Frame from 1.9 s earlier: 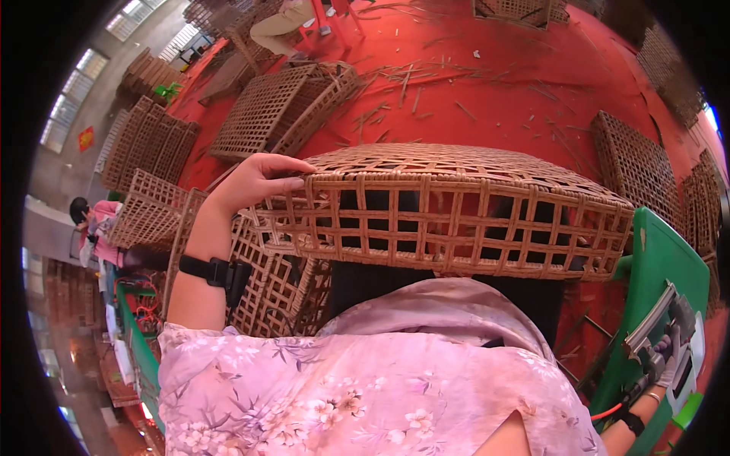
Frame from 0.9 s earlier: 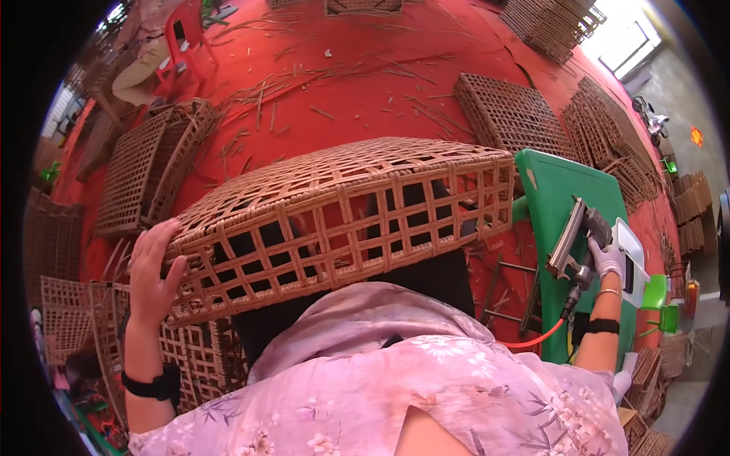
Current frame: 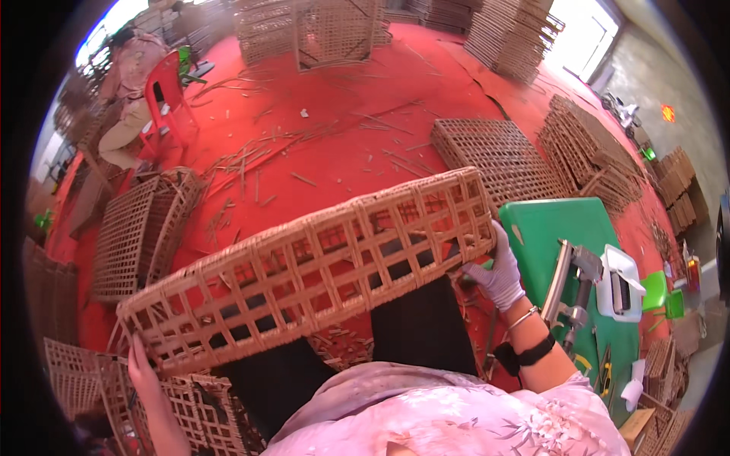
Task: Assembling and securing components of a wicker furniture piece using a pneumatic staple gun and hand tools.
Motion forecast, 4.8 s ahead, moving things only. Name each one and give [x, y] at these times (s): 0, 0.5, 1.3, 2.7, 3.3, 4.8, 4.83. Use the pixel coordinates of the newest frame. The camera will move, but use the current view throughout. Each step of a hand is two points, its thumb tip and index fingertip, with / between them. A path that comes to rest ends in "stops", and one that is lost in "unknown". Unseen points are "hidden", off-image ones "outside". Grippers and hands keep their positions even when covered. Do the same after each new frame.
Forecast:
woven wicker tray frame: [319, 274] [289, 226] [290, 193] [250, 179] [211, 174] [328, 132] [333, 125]
left hand: [133, 336]/[141, 335] [114, 283]/[120, 281] [204, 214]/[211, 180] [101, 198]/[96, 187] [102, 241]/[99, 241] [233, 98]/[219, 80] [241, 99]/[229, 81]
right hand: [459, 270]/[489, 220] [428, 210]/[450, 181] [399, 203]/[409, 194] [386, 132]/[403, 132] [325, 239]/[345, 241] [432, 69]/[447, 83] [428, 65]/[443, 76]

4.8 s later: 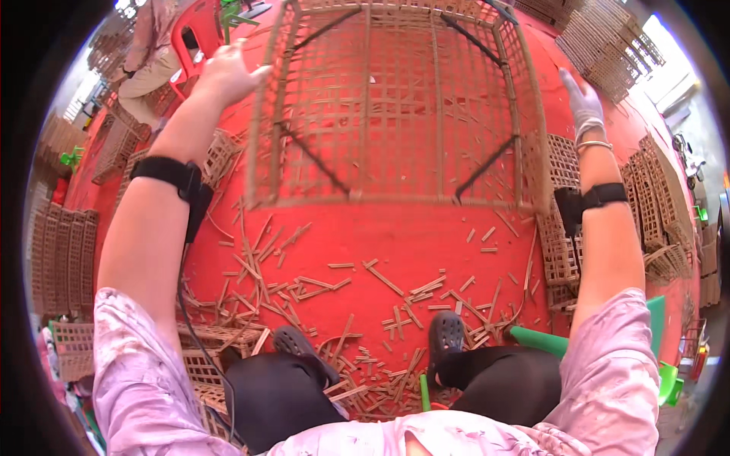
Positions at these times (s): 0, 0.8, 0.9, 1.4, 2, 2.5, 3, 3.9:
woven wicker tray frame with loose strips: [205, 376] [205, 376] [205, 376] outside outside outside [268, 444] outside
left hand: [259, 73]/[240, 44] [196, 430]/[178, 421] [203, 448]/[188, 443] outside/[267, 455] outside outside outside outside
right hand: [558, 75]/[567, 92] [453, 406]/[438, 379] [444, 422]/[432, 396] [427, 422]/[416, 402] [423, 430]/[413, 411] outside/[473, 403] outside/[466, 430] outside

